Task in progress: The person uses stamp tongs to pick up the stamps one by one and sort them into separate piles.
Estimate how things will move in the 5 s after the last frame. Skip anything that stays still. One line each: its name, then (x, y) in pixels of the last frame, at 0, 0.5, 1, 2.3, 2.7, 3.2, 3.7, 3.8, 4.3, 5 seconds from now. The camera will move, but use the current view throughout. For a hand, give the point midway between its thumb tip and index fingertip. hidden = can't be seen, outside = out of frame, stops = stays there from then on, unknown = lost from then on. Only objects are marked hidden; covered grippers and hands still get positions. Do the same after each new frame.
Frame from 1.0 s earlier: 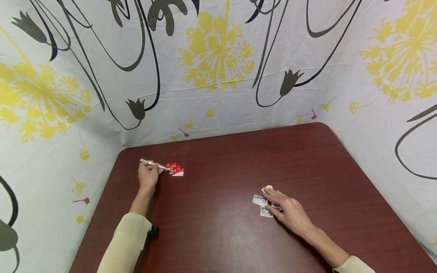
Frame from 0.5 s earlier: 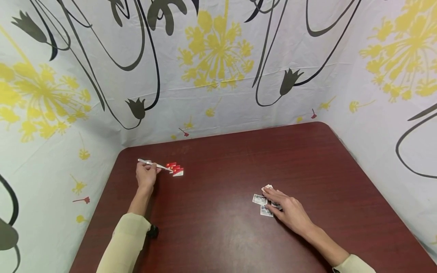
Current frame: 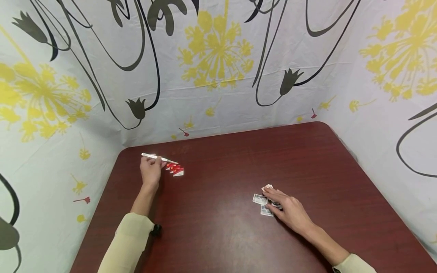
metal stamp tongs: (159, 159) (196, 159) (223, 168) (241, 181) (241, 181) (242, 181) (243, 182) (243, 181) (242, 178) (242, 178)
left hand: (162, 156) (199, 156) (226, 164) (245, 177) (245, 178) (247, 179) (248, 179) (248, 179) (246, 175) (246, 175)

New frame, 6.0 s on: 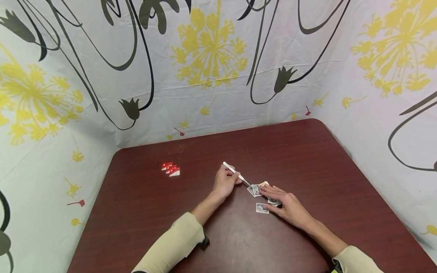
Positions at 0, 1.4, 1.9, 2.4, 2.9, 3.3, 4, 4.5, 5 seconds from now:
metal stamp tongs: (237, 174) (224, 155) (202, 157) (174, 166) (155, 180) (148, 180) (148, 178) (145, 176) (143, 159)
gray postage stamp: (256, 190) (244, 168) (222, 169) (194, 178) (175, 192) (167, 194) (166, 192) stops
left hand: (241, 171) (227, 153) (206, 154) (178, 164) (158, 176) (151, 177) (151, 174) (148, 172) (146, 157)

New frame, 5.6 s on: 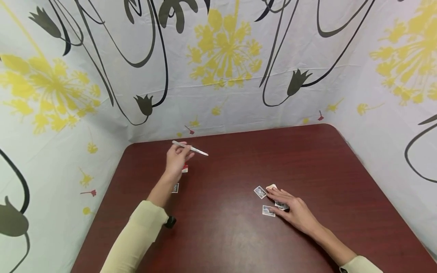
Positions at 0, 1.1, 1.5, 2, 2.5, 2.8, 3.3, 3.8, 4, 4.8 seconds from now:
metal stamp tongs: (190, 148) (238, 171) (240, 174) (243, 175) (243, 174) (244, 174) (244, 172) (244, 172) (241, 170) (197, 162)
gray postage stamp: (260, 192) (260, 192) (260, 192) (260, 193) (260, 192) (261, 192) (262, 189) (261, 188) (258, 186) (215, 176)
left hand: (193, 145) (240, 168) (244, 172) (247, 173) (248, 172) (248, 171) (249, 169) (248, 170) (245, 167) (202, 159)

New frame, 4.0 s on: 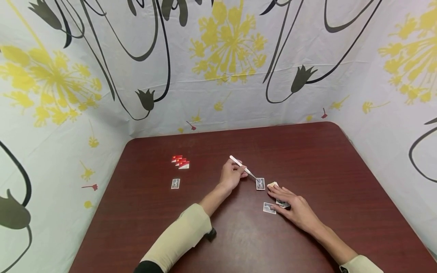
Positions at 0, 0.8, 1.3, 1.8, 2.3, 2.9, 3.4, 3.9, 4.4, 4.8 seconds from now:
metal stamp tongs: (243, 168) (199, 158) (174, 164) (163, 170) stops
gray postage stamp: (260, 184) (217, 173) (191, 180) (179, 186) stops
left hand: (247, 165) (204, 156) (178, 163) (168, 169) (168, 169) (168, 168) (168, 168) (169, 169) stops

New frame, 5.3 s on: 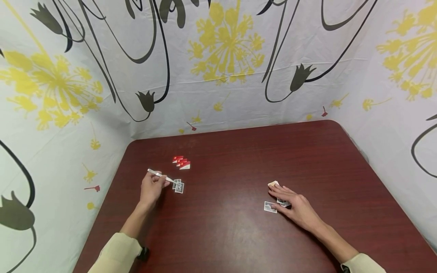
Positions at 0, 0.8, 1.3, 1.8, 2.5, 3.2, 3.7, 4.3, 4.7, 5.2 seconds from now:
metal stamp tongs: (162, 176) (158, 174) (160, 166) (171, 159) (204, 161) (237, 180) (247, 186) (251, 188) stops
left hand: (167, 175) (161, 171) (162, 164) (175, 156) (206, 158) (240, 176) (251, 182) (257, 185) stops

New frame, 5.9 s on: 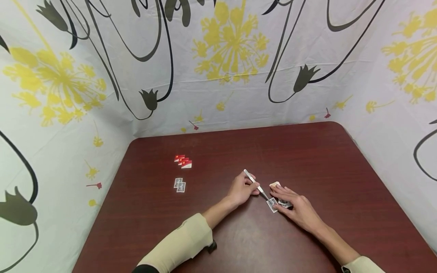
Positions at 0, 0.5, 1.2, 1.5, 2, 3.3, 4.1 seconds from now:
metal stamp tongs: (255, 184) (255, 186) (256, 186) (255, 185) (254, 184) (209, 168) (175, 172)
gray postage stamp: (272, 205) (273, 205) (273, 205) (273, 203) (272, 202) (228, 182) (196, 184)
left hand: (261, 182) (260, 184) (261, 184) (260, 182) (258, 181) (213, 166) (179, 171)

